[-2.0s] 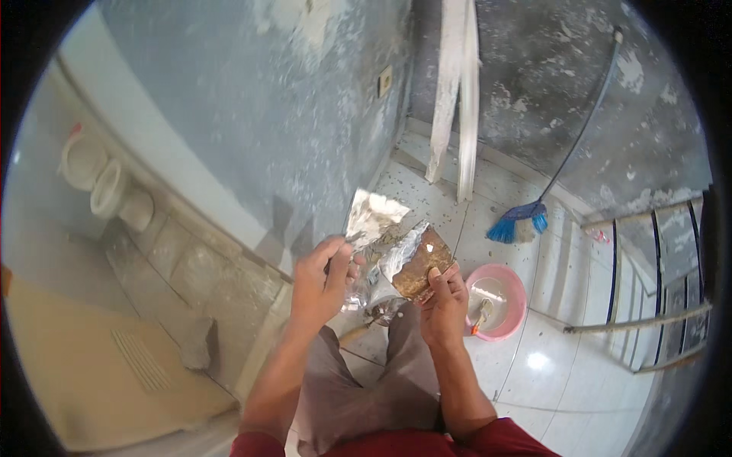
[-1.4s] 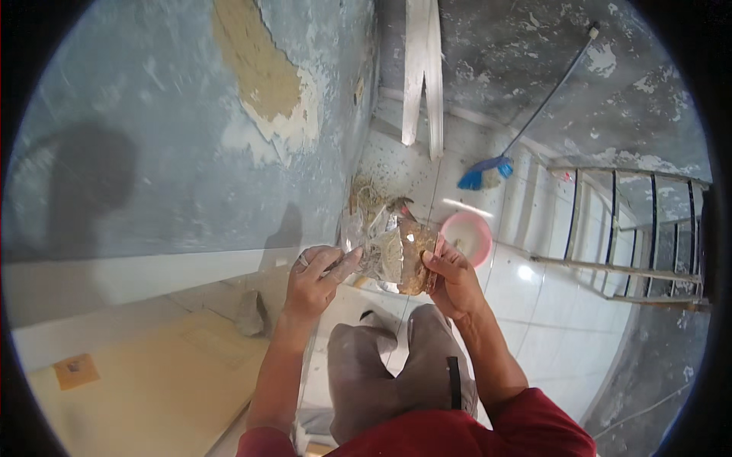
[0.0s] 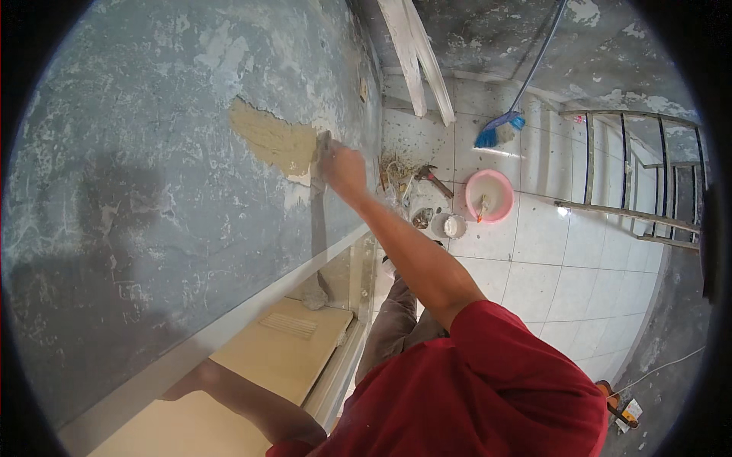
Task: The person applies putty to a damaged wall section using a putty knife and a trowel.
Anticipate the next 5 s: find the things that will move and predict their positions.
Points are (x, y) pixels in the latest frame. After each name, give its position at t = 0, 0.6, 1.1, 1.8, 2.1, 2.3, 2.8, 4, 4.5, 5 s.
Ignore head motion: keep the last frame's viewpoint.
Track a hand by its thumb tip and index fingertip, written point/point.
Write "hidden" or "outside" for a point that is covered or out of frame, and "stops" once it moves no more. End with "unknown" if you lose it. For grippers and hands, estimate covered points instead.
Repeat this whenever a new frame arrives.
rusty wide scraper with red grip: (324, 152) (338, 151) (332, 163) (320, 195) (321, 181) (316, 206) (326, 214) (425, 223) (435, 242) (429, 243)
putty-stained metal putty knife: hidden hidden hidden hidden hidden hidden hidden (381, 270) (387, 250) (372, 224)
right hand: (329, 153)/(330, 152) (347, 162)/(346, 150) (339, 184)/(338, 166) (335, 212)/(331, 196) (336, 199)/(331, 184) (335, 218)/(329, 202) (342, 218)/(335, 209) (446, 238)/(441, 225) (452, 255)/(444, 248) (449, 253)/(438, 257)

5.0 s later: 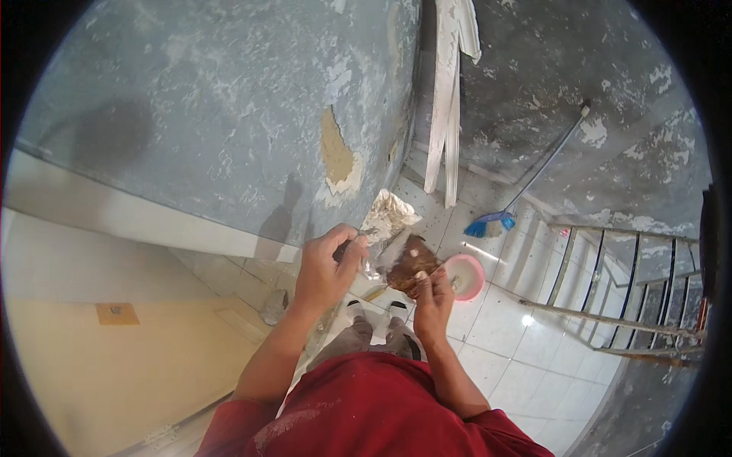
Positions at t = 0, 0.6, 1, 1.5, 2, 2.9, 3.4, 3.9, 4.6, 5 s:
rusty wide scraper with red grip: (411, 263) (414, 273) (399, 272) (359, 187) (326, 170) (338, 199) (328, 193) (317, 200) (424, 280) (465, 320)
putty-stained metal putty knife: (382, 221) (376, 268) (326, 282) (276, 311) (266, 317) (264, 317) (283, 307) (293, 308) (375, 305) (418, 322)
left hand: (364, 241)/(361, 250) (345, 277)/(363, 264) (311, 300)/(322, 286) (272, 327)/(271, 318) (262, 330)/(261, 322) (258, 330)/(257, 324) (275, 319)/(276, 312) (297, 312)/(301, 303) (356, 320)/(358, 332) (397, 336)/(396, 353)
right hand: (423, 274)/(414, 276) (421, 276)/(412, 262) (415, 274)/(406, 265) (371, 189)/(370, 190) (326, 184)/(332, 171) (336, 217)/(341, 201) (328, 219)/(331, 204) (322, 219)/(325, 205) (433, 297)/(433, 301) (466, 335)/(459, 338)

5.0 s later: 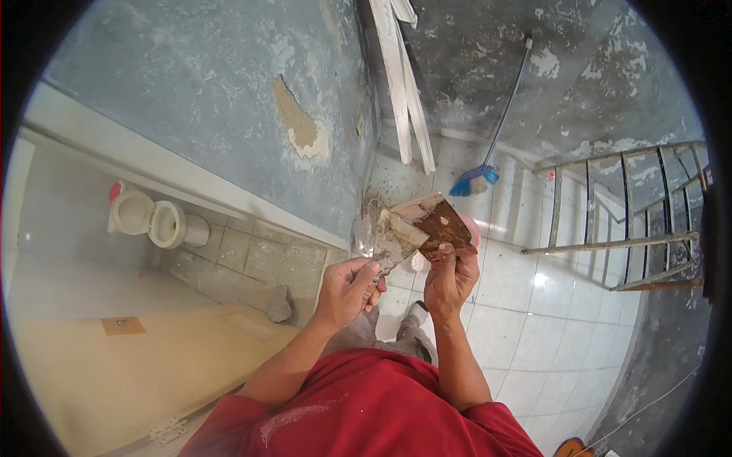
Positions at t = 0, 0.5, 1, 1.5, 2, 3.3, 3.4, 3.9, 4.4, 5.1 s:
rusty wide scraper with red grip: (441, 227) (448, 251) (407, 257) (373, 210) (311, 150) (331, 213) (397, 260) (437, 295) (420, 293) (427, 264)
putty-stained metal putty knife: (395, 242) (391, 198) (373, 246) (298, 269) (271, 295) (305, 287) (338, 285) (393, 268) (391, 274) (409, 255)
left hand: (375, 260)/(381, 282) (371, 226)/(374, 233) (336, 256)/(358, 245) (291, 280)/(297, 265) (264, 314)/(266, 308) (301, 300)/(300, 307) (332, 294)/(331, 302) (393, 276)/(393, 283) (393, 282)/(395, 286) (415, 265)/(410, 268)
right hand: (446, 243)/(442, 251) (461, 260)/(453, 258) (421, 259)/(412, 239) (392, 207)/(385, 201) (315, 163)/(318, 152) (337, 231)/(339, 217) (403, 263)/(400, 264) (442, 295)/(440, 298) (424, 295)/(423, 295) (431, 266)/(430, 266)

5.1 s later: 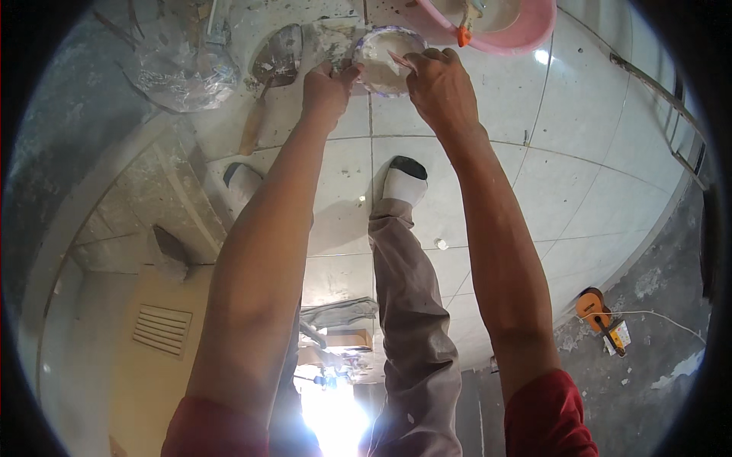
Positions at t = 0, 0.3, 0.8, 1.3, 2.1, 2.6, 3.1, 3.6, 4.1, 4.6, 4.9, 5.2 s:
rusty wide scraper with red grip: (400, 62) (407, 66) (414, 74) (440, 64) (424, 68) (521, 150) hidden hidden hidden hidden hidden hidden
putty-stained metal putty knife: (334, 42) (344, 42) (344, 50) (334, 38) (313, 38) outside hidden hidden hidden outside outside outside
small round tub of putty: (387, 61) (389, 62) (396, 81) (404, 65) (407, 58) hidden hidden hidden hidden hidden hidden hidden
left hand: (363, 66)/(349, 75) (373, 67)/(368, 68) (380, 96)/(367, 90) (376, 79)/(366, 84) (360, 89)/(344, 88) (408, 141)/(370, 116) unknown
right hand: (417, 69)/(412, 65) (415, 72)/(412, 67) (426, 80)/(429, 83) (443, 79)/(438, 78) (450, 89)/(443, 96) (589, 173)/(556, 173) unknown

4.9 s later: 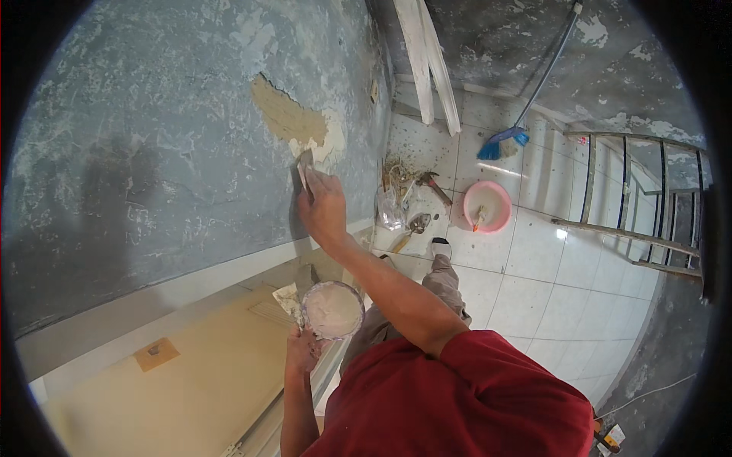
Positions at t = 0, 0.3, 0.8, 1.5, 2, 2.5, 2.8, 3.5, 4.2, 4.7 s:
rusty wide scraper with red grip: (305, 173) (318, 183) (319, 178) (297, 184) (296, 183) (294, 192) (373, 211) (427, 214) (468, 213) (470, 233)
putty-stained metal putty knife: (289, 302) (287, 304) (291, 307) (292, 307) (293, 307) (301, 307) (317, 295) (379, 228) (384, 217) (395, 226)
small round tub of putty: (333, 310) (329, 312) (332, 315) (332, 313) (334, 314) (344, 313) (363, 296) (426, 239) (433, 229) (434, 230)
left hand: (309, 326)/(307, 324) (304, 327)/(303, 326) (309, 332)/(306, 332) (310, 329)/(309, 325) (313, 330)/(310, 325) (322, 328)/(317, 330) (344, 316)/(340, 316) (405, 250)/(406, 252) (410, 241)/(411, 241) (415, 246)/(412, 248)
right hand: (308, 193)/(308, 169) (319, 206)/(321, 182) (320, 188)/(317, 169) (305, 213)/(301, 188) (307, 212)/(300, 187) (313, 223)/(307, 194) (389, 213)/(386, 205) (438, 225)/(439, 220) (480, 210)/(478, 200) (478, 230)/(475, 227)

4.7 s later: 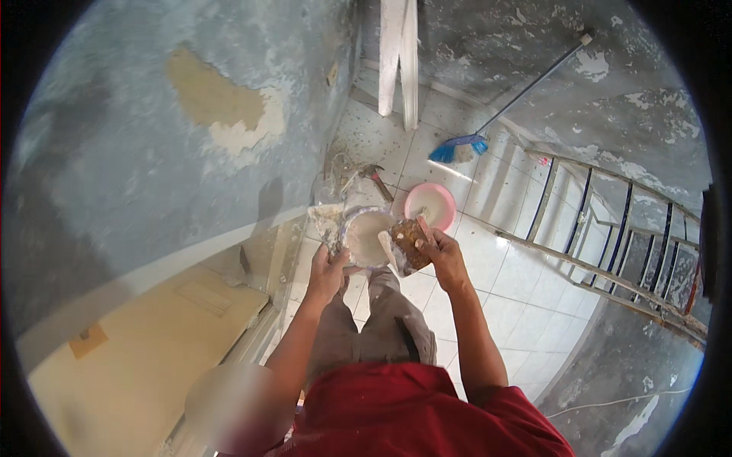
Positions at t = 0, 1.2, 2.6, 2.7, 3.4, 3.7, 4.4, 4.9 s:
rusty wide scraper with red grip: (409, 244) (392, 174) (376, 189) (376, 190) (382, 177) (384, 178) (377, 191) (376, 195)
putty-stained metal putty knife: (327, 225) (351, 182) (345, 201) (345, 199) (354, 194) (359, 188) stops
small round tub of putty: (369, 238) (366, 198) (364, 205) stops
left hand: (347, 250)/(344, 251) (355, 194)/(355, 192) (343, 215)/(343, 215) (346, 216)/(345, 216) (353, 204)/(353, 208) (356, 199)/(354, 204) (359, 196)/(356, 203) (348, 191)/(355, 186)
right hand: (418, 243)/(416, 238) (398, 174)/(397, 165) (386, 188)/(387, 181) (385, 190)/(386, 183) (386, 185)/(386, 181) (389, 186)/(389, 176) (381, 197)/(381, 194) (380, 198)/(376, 189)

